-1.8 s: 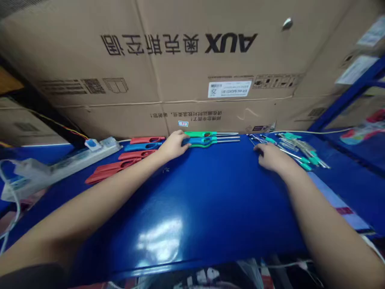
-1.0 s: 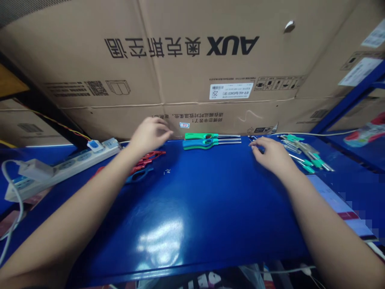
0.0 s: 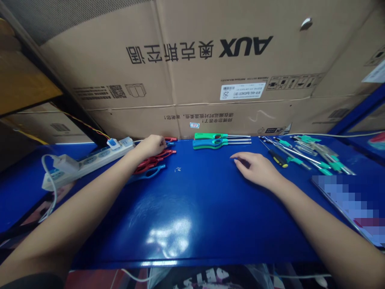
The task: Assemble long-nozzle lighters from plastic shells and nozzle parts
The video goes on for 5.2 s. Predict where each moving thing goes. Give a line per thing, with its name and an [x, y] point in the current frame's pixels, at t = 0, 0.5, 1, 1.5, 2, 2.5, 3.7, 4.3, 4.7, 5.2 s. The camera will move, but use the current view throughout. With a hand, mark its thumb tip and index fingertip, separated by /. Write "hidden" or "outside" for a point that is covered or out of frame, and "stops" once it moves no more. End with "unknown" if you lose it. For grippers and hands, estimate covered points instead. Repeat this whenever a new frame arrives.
blue lighter shell half (base): [158, 146] [193, 179] [209, 190] [213, 182] [217, 184] [217, 194] [216, 189] [218, 188] [216, 191] [216, 191]
blue lighter shell half (cover): [158, 144] [193, 175] [209, 187] [213, 177] [222, 169] [215, 179] [213, 175] stops
left hand: [169, 146]/[168, 141] [201, 188]/[199, 191] [212, 196]/[214, 177] [208, 189]/[210, 175] [205, 188]/[208, 171] [205, 184]/[208, 173] [206, 199]/[211, 182] [204, 195]/[209, 186] [202, 195]/[208, 186] [203, 198]/[207, 188]
right hand: [237, 161]/[231, 159] [222, 178]/[215, 173] [225, 199]/[229, 195] [229, 181]/[230, 180] [239, 163]/[241, 169] [231, 189]/[244, 188] [227, 183]/[224, 183] [227, 178]/[224, 175] [282, 151]/[285, 146] [291, 151]/[292, 152]

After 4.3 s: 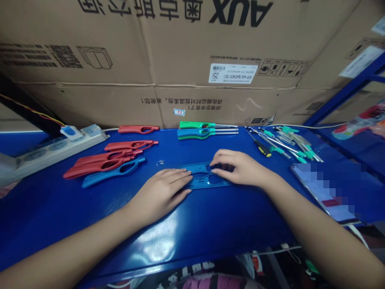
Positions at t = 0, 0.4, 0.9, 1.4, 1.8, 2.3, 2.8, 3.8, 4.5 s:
blue lighter shell half (base): [206, 182] [203, 186] [203, 186] [203, 186] [203, 186] [203, 186] [203, 186] [195, 189] [196, 189]
blue lighter shell half (cover): [201, 168] [194, 172] stops
metal nozzle with green tip and white wires: hidden [270, 136] [270, 136] [271, 136] [273, 137] [243, 143] [220, 167] [225, 180] [228, 182]
left hand: [190, 190]/[196, 180] [188, 191]/[194, 181] [189, 194]/[193, 183] [189, 193]/[192, 183] [188, 194]/[191, 183] [180, 197]/[184, 190] [182, 186]/[184, 173] [183, 186]/[188, 178] [186, 190]/[194, 185]
right hand: [215, 170]/[211, 168] [267, 142]/[269, 137] [273, 142]/[275, 142] unknown

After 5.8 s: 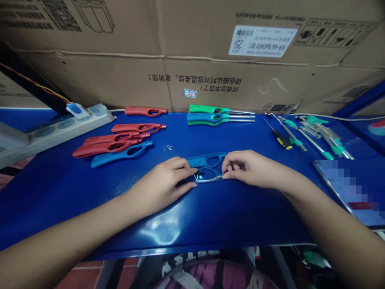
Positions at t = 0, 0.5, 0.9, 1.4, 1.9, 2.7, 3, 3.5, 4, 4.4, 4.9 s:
left hand: [195, 183]/[201, 173] [195, 184]/[201, 172] [194, 182]/[200, 170] [192, 183]/[200, 172] [185, 184]/[198, 172] [184, 189]/[202, 183] [182, 190]/[202, 183] [187, 187]/[202, 183] [189, 184]/[201, 178] [186, 183]/[201, 179] [185, 183]/[202, 180]
right hand: [223, 175]/[225, 175] [216, 181]/[216, 181] [219, 186]/[218, 184] [214, 186]/[220, 184] [215, 178]/[211, 180] [215, 179]/[213, 182] [214, 178]/[213, 182] [218, 180]/[214, 182] [218, 184]/[216, 183] [246, 139]/[243, 137] [290, 124]/[285, 127]

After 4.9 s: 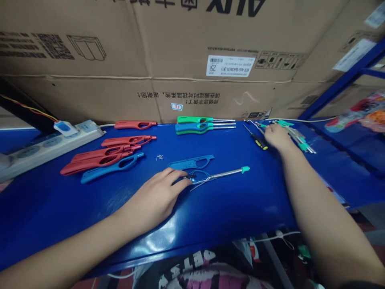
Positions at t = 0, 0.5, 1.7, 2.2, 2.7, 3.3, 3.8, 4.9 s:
small green plastic trigger: hidden hidden [223, 151] [221, 151] [222, 148] [210, 160] [208, 171] [195, 182]
left hand: [178, 189]/[193, 184] [181, 190]/[194, 186] [187, 191]/[195, 182] [188, 191]/[195, 180] [185, 188]/[193, 177] [184, 193]/[191, 181] stops
right hand: [265, 128]/[262, 131] [266, 127]/[262, 128] [222, 149]/[225, 152] [222, 151]/[227, 152] [224, 152]/[227, 152] [217, 162]/[217, 162] [215, 172]/[219, 174] [203, 182]/[201, 184]

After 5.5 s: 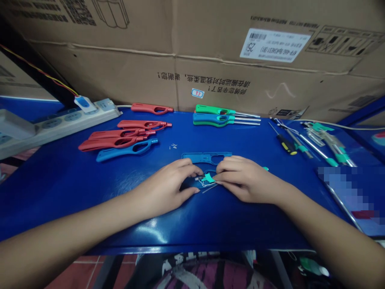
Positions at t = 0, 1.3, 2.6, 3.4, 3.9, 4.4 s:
blue lighter shell half (base): [202, 181] [203, 179] [205, 181] [203, 176] [200, 171] [202, 177]
metal nozzle with green tip and white wires: [242, 173] [239, 175] [242, 174] [240, 171] [237, 167] [238, 173]
small green plastic trigger: [209, 178] [207, 180] [209, 182] [207, 177] [205, 171] [206, 178]
left hand: [198, 188]/[204, 177] [203, 181]/[208, 178] [203, 185]/[208, 178] [202, 178]/[207, 174] [201, 171]/[202, 171] [202, 177]/[205, 174]
right hand: [220, 181]/[217, 186] [230, 180]/[230, 179] [227, 182]/[222, 179] [226, 177]/[223, 174] [232, 169]/[219, 167] [227, 178]/[220, 175]

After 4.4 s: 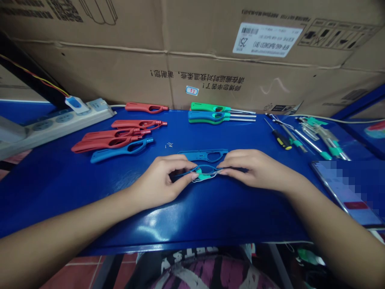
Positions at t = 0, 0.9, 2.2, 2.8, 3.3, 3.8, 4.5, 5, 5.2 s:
left hand: [197, 175]/[201, 172] [200, 178]/[205, 175] [195, 182]/[200, 177] [196, 184]/[204, 180] [192, 188]/[204, 180] [187, 191]/[201, 182] [188, 189]/[202, 182] [187, 187]/[202, 180] [189, 185]/[202, 181]
right hand: [222, 174]/[216, 172] [221, 176]/[220, 177] [219, 171]/[219, 171] [223, 179]/[220, 178] [218, 177]/[217, 176] [220, 175]/[212, 175] [220, 181]/[207, 174] [223, 178]/[212, 173] [258, 131]/[251, 126]

